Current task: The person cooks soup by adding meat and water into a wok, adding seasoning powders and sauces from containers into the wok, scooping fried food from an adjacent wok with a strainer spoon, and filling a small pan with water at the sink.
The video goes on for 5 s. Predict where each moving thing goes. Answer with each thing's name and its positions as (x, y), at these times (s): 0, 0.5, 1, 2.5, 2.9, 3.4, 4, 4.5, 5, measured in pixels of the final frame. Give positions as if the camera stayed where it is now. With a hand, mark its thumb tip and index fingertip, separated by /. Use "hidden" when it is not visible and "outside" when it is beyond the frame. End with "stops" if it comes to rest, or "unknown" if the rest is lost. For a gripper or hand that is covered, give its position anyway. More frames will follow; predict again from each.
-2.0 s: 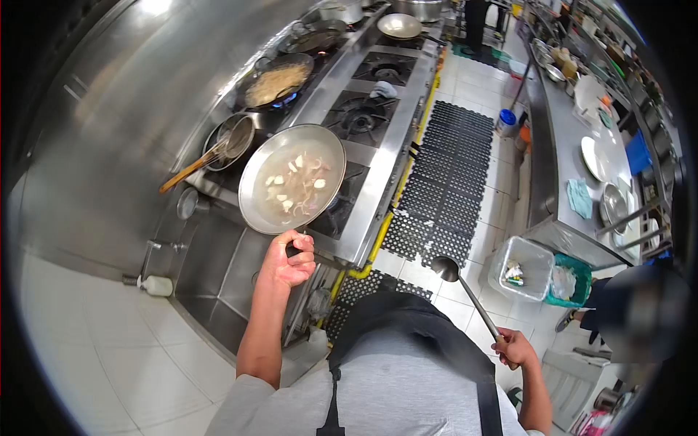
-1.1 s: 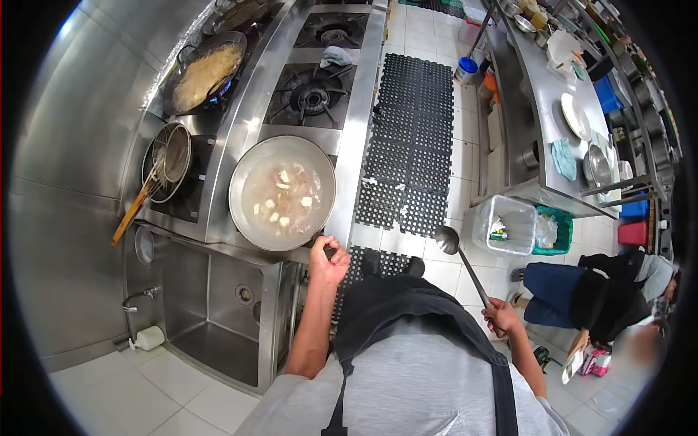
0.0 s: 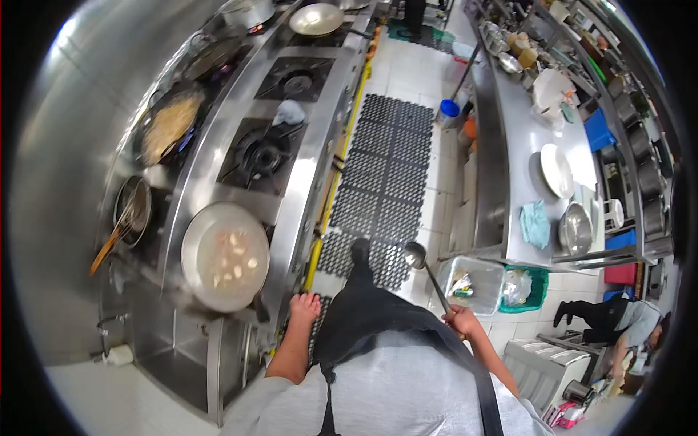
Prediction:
long metal ladle: (433, 281) (454, 226) hidden (450, 138) (450, 138) (430, 107) (294, 81) (286, 90) (291, 93)
left hand: (296, 295)/(306, 292) (289, 272)/(291, 265) (331, 195)/(333, 201) (330, 143)/(330, 150) (330, 144)/(328, 150) (358, 154)/(356, 164) (232, 123)/(237, 130) (110, 251)/(117, 251) (101, 259)/(113, 264)
right hand: (443, 318)/(444, 307) (465, 257)/(466, 256) (469, 192)/(472, 197) (469, 149)/(471, 157) (469, 147)/(471, 154) (456, 127)/(451, 130) (338, 89)/(335, 81) (328, 101)/(322, 88) (356, 98)/(356, 93)

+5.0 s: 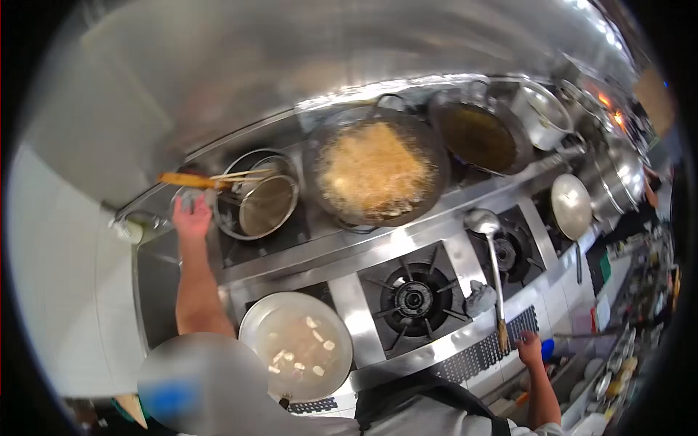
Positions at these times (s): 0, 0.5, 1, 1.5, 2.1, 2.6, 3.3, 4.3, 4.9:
wire-handled mesh strainer: (267, 205) (267, 205) (265, 209) (352, 259) (417, 114) (426, 134) (411, 183) (420, 166) (425, 136)
left hand: (178, 196)/(190, 200) (190, 190)/(204, 193) (163, 221)/(168, 226) (304, 312)/(312, 321) (381, 410)/(375, 406) (370, 427)/(367, 427) (371, 426)/(365, 426) (372, 421)/(367, 422) (368, 416)/(363, 417)
right hand: (517, 343)/(522, 336) (517, 380)/(518, 377) (490, 353)/(489, 348) (384, 304)/(380, 322) (484, 200)/(482, 198) (464, 185)/(471, 186) (474, 215)/(475, 220) (461, 225)/(458, 222) (472, 228)/(469, 218)

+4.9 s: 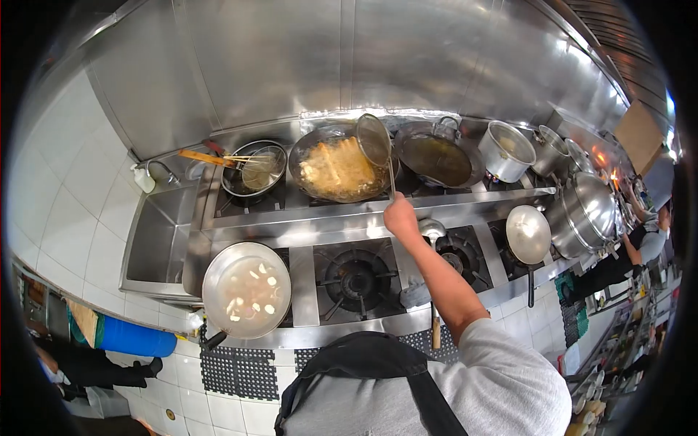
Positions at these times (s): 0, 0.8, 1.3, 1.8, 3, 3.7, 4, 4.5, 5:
wire-handled mesh strainer: (374, 142) (348, 148) (352, 144) (347, 135) (346, 162) (341, 153) stops
left hand: (297, 392)/(293, 393) (286, 387)/(281, 387) (275, 384)/(270, 383) (273, 385)/(269, 384) (275, 384)/(271, 380) (274, 384)/(272, 381) (276, 380)/(274, 374) (278, 385)/(276, 380) (274, 381)/(271, 379)
right hand: (394, 205)/(395, 200) (359, 204)/(369, 200) (364, 210)/(373, 206) (353, 202)/(364, 196) (353, 216)/(360, 214) (350, 217)/(357, 213) (352, 219)/(358, 216) (351, 220)/(359, 217) (358, 213)/(364, 210)

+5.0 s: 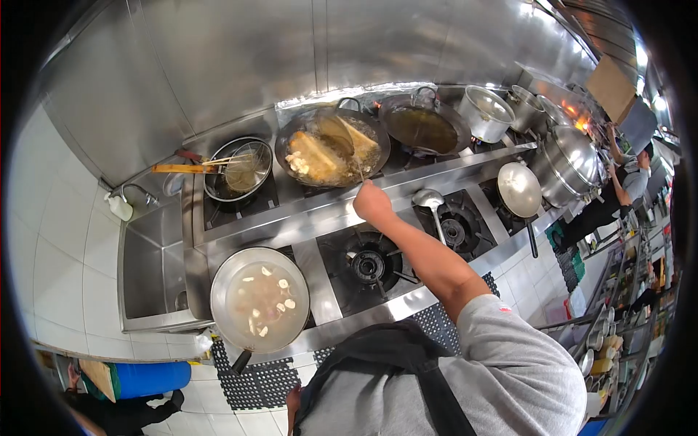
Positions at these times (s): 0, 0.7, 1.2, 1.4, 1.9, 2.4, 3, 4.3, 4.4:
wire-handled mesh strainer: (336, 137) (328, 139) (332, 128) (327, 129) (336, 136) (324, 132) (318, 154) (336, 121) (333, 123)
right hand: (365, 194)/(368, 191) (371, 197)/(375, 192) (351, 192)/(354, 187) (356, 179)/(359, 174) (375, 191)/(378, 186) (364, 198)/(367, 192) (371, 189)/(374, 185) (371, 187)/(373, 189) (368, 193)/(370, 195)

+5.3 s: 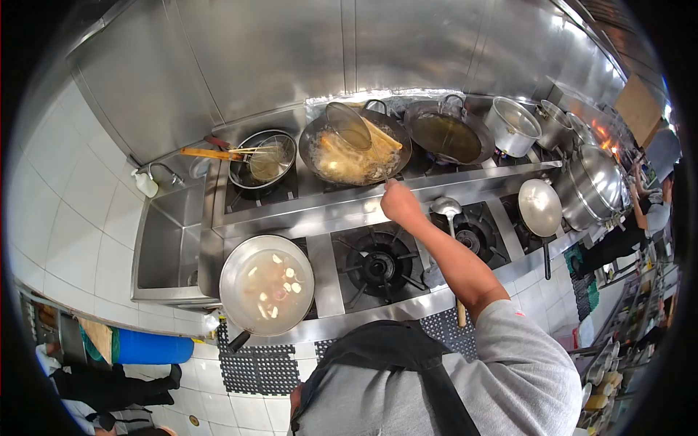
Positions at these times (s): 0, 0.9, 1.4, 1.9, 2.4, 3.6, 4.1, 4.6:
wire-handled mesh strainer: (349, 128) (349, 129) (344, 145) (345, 134) (350, 139) (340, 137) (329, 154) (347, 145)
left hand: (310, 383)/(311, 384) (313, 389)/(313, 385) (310, 382)/(312, 384) (313, 389)/(313, 394) (312, 390)/(310, 387) (311, 391)/(318, 392) stops
right hand: (389, 193)/(392, 189) (395, 201)/(396, 195) (387, 211)/(390, 204) (387, 187)/(384, 192) (386, 196)/(391, 201) (388, 193)/(385, 194) (388, 196)/(390, 192) (391, 197)/(390, 202)

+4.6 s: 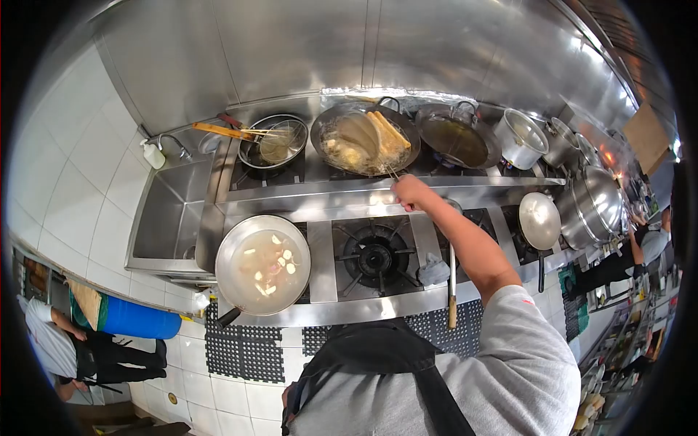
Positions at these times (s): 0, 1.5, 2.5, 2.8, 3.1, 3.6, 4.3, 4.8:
long metal ladle: (453, 266) (453, 266) (453, 266) (450, 250) (457, 250) (526, 327) (489, 413) (449, 414)
wire-handled mesh strainer: (358, 136) (359, 107) (273, 144) (273, 144) (273, 144) hidden hidden hidden
left hand: (297, 381)/(300, 383) (298, 380)/(302, 380) (297, 359)/(296, 360) (298, 346)/(297, 347) (314, 340)/(312, 341) (415, 331)/(411, 330) (538, 326)/(535, 327) (595, 357)/(592, 359)
right hand: (396, 190)/(394, 194) (374, 170)/(367, 169) (336, 278)/(336, 266) (448, 293)/(459, 282) (456, 300)/(459, 298) (510, 364)/(507, 372) (470, 425)/(465, 426) (437, 409)/(434, 408)

